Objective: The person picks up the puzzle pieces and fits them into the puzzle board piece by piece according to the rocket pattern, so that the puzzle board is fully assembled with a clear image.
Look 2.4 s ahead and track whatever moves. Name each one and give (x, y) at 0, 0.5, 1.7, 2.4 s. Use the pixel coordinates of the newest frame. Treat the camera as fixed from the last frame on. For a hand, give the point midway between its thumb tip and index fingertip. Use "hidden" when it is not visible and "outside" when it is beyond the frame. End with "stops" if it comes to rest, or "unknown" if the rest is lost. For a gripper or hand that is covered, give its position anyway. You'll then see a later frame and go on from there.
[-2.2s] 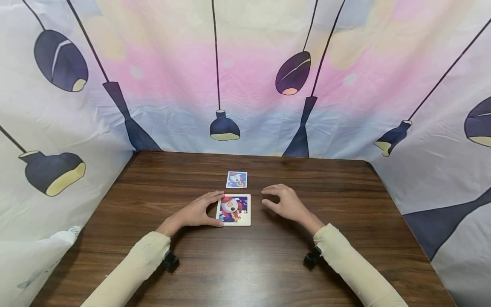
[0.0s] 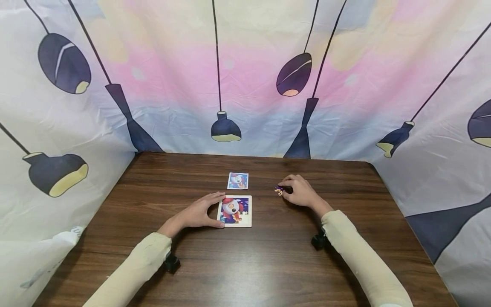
purple and yellow puzzle piece: (279, 190) (280, 190) (257, 202) (244, 217)
right hand: (274, 189) (274, 191) (252, 204) (240, 219)

